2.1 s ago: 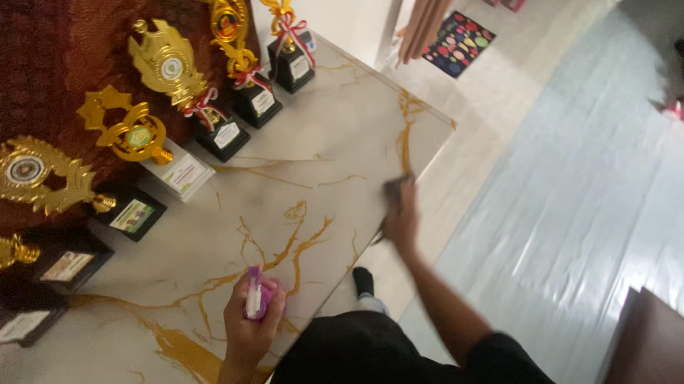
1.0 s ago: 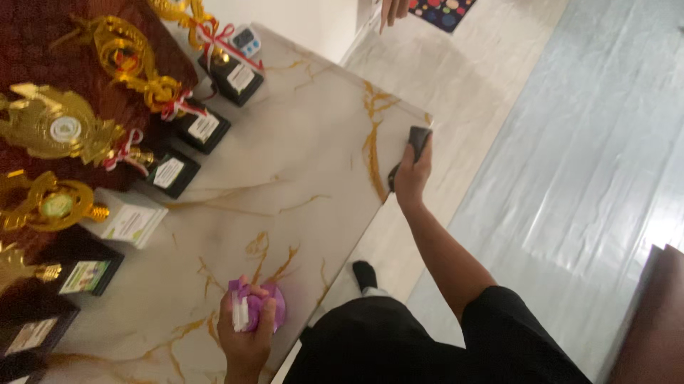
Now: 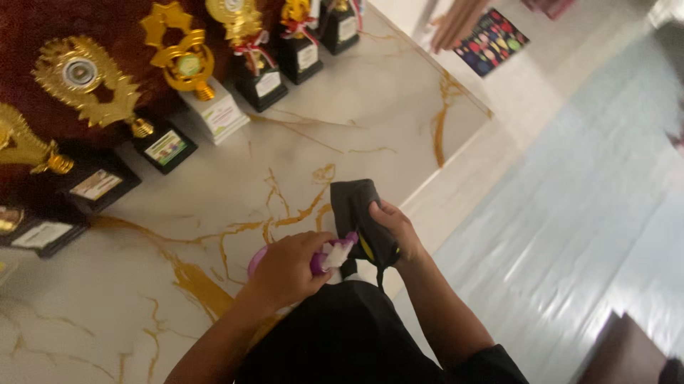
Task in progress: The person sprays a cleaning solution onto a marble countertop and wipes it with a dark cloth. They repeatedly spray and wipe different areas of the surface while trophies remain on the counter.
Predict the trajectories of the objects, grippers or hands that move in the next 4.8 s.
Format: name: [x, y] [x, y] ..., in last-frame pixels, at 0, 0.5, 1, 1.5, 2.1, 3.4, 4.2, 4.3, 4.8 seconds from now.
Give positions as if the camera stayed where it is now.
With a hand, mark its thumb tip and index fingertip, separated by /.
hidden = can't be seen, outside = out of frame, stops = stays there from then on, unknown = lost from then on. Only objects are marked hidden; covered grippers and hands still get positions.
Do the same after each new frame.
purple spray bottle: [321, 258] [307, 237] [286, 245] [289, 246] [290, 248] [234, 282] [285, 238] [282, 238] [282, 244]
dark folded cloth: [361, 219] [358, 187] [330, 148] [305, 136] [345, 122] [372, 204] [416, 150] [420, 158] [377, 159]
left hand: [332, 272]/[333, 239] [325, 236]/[305, 218] [305, 235]/[294, 229] [309, 236]/[298, 232] [310, 236]/[296, 231] [256, 283]/[248, 272] [300, 240]/[285, 218] [301, 237]/[293, 229] [302, 240]/[278, 221]
right hand: [373, 202]/[354, 200] [364, 195]/[356, 178] [336, 161]/[324, 145] [318, 145]/[309, 125] [344, 140]/[337, 120] [365, 209]/[364, 199] [407, 155]/[408, 139] [411, 166]/[420, 143] [376, 171]/[365, 158]

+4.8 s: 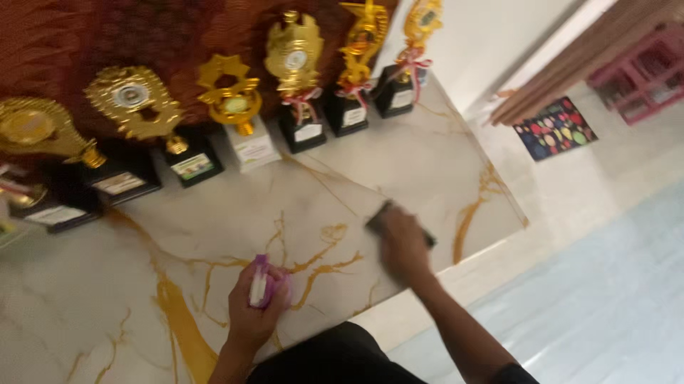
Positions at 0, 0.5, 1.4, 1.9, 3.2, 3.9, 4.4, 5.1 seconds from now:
purple spray bottle: [264, 284] [272, 281] [259, 287] [201, 297] [244, 304] [244, 314] [222, 333] [210, 335]
dark folded cloth: [393, 224] [352, 197] [376, 207] [361, 241] [443, 241] [391, 224] [326, 165] [297, 210]
left hand: [284, 287]/[270, 259] [292, 282]/[279, 255] [277, 296]/[271, 264] [219, 307]/[216, 279] [260, 315]/[257, 287] [265, 320]/[256, 290] [244, 334]/[230, 305] [234, 337]/[219, 309]
right hand: [388, 236]/[382, 218] [339, 210]/[341, 184] [364, 216]/[370, 192] [354, 246]/[364, 224] [445, 237]/[470, 236] [384, 228]/[388, 208] [314, 175]/[318, 160] [291, 222]/[293, 196]

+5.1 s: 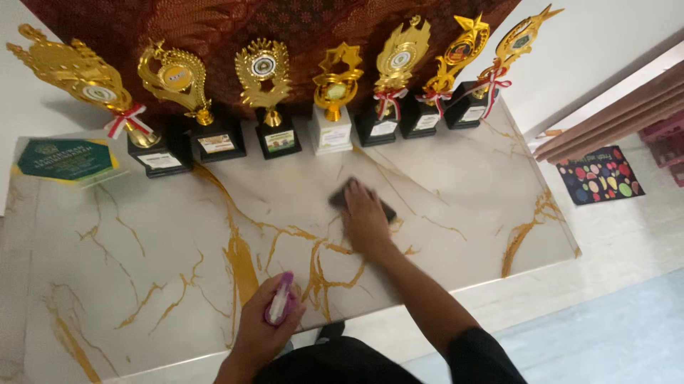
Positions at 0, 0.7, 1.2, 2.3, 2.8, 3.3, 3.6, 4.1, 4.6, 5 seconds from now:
purple spray bottle: [280, 301] [208, 291] [191, 303] [244, 276] [236, 284] [233, 271] [232, 268] [224, 265] [195, 271] [182, 277]
dark folded cloth: [358, 202] [420, 245] [382, 284] [310, 244] [334, 185] [351, 181] [316, 215] [328, 213] [349, 209] [339, 234]
left hand: [301, 307]/[290, 278] [227, 304]/[227, 269] [203, 319]/[211, 287] [263, 287]/[257, 263] [257, 285]/[246, 264] [254, 274]/[243, 250] [253, 269]/[244, 252] [244, 273]/[239, 253] [210, 285]/[209, 254] [197, 287]/[196, 260]
right hand: [351, 212]/[357, 189] [403, 241]/[418, 227] [377, 279]/[402, 277] [303, 258]/[298, 235] [328, 194]/[326, 176] [336, 191]/[335, 172] [306, 231]/[303, 209] [318, 224]/[319, 202] [337, 213]/[350, 200] [331, 238]/[343, 219]

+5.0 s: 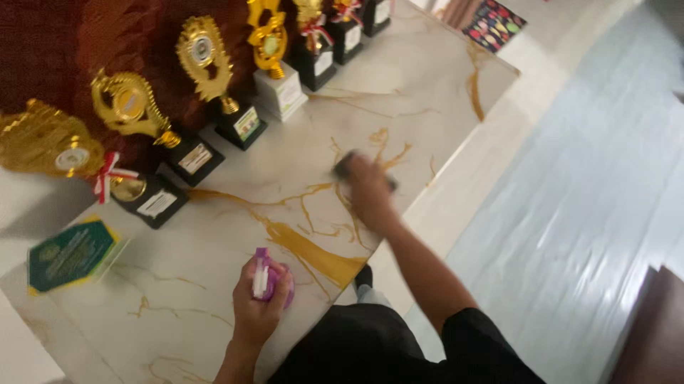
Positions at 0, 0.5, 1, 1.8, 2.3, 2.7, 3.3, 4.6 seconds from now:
purple spray bottle: [267, 277] [295, 260] [335, 235] [332, 237] [276, 302] [254, 312] [291, 265] [288, 280]
dark folded cloth: [359, 173] [404, 174] [440, 171] [426, 186] [394, 196] [399, 179] [369, 198] [321, 176]
left hand: [286, 277]/[268, 256] [310, 262]/[301, 242] [344, 234]/[331, 209] [343, 237]/[323, 215] [289, 302]/[271, 275] [276, 311]/[266, 298] [313, 260]/[292, 239] [304, 267]/[281, 254]
right hand: [355, 181]/[355, 157] [395, 178]/[400, 159] [438, 170]/[458, 159] [420, 188]/[440, 177] [384, 201]/[387, 189] [378, 188]/[384, 174] [366, 216]/[351, 193] [318, 191]/[305, 174]

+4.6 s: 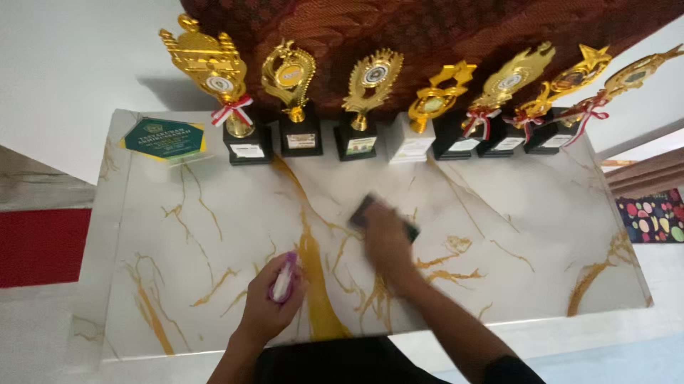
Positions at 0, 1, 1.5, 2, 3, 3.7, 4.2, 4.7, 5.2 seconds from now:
purple spray bottle: [283, 281] [216, 285] [221, 281] [297, 314] [255, 284] [247, 281] [187, 261] [169, 253] [172, 255]
dark folded cloth: [379, 219] [323, 231] [325, 247] [370, 274] [365, 232] [357, 271] [322, 269] [326, 261] [348, 246]
left hand: [303, 282]/[296, 257] [230, 298]/[236, 269] [234, 297]/[239, 269] [296, 331]/[309, 295] [271, 297]/[268, 265] [259, 291]/[254, 260] [200, 269]/[198, 241] [181, 264]/[187, 237] [184, 267]/[189, 237]
right hand: [366, 228]/[369, 206] [302, 234]/[315, 218] [310, 251]/[323, 231] [385, 265]/[372, 256] [354, 240]/[356, 220] [343, 283]/[340, 255] [316, 265]/[321, 245] [309, 268]/[320, 252] [338, 248]/[351, 231]

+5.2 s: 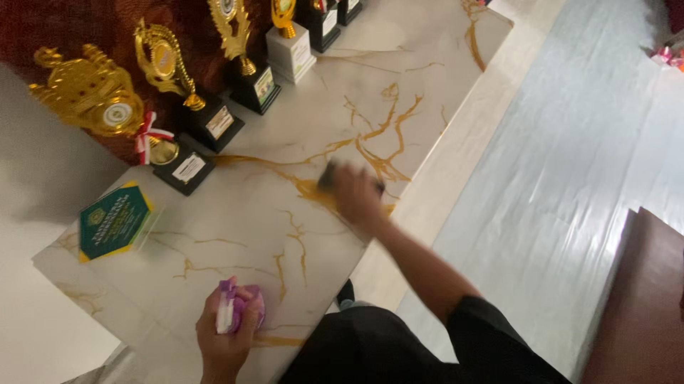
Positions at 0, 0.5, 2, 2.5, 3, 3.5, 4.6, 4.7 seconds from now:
purple spray bottle: [237, 306] [245, 310] [218, 336] [189, 361] [187, 370] [206, 363] [205, 358] [199, 359]
dark folded cloth: [347, 180] [359, 179] [315, 149] [344, 217] [353, 229] [336, 170] [283, 269] [302, 222]
left hand: [255, 305]/[234, 282] [258, 303]/[237, 282] [240, 331]/[218, 309] [214, 359]/[201, 339] [213, 368]/[201, 355] [227, 354]/[211, 333] [220, 350]/[193, 333] [220, 355]/[205, 331]
right hand: [342, 189]/[340, 167] [353, 192]/[349, 172] [301, 155]/[292, 152] [328, 221]/[329, 205] [341, 237]/[339, 221] [314, 180]/[310, 168] [294, 262]/[287, 249] [305, 227]/[302, 210]

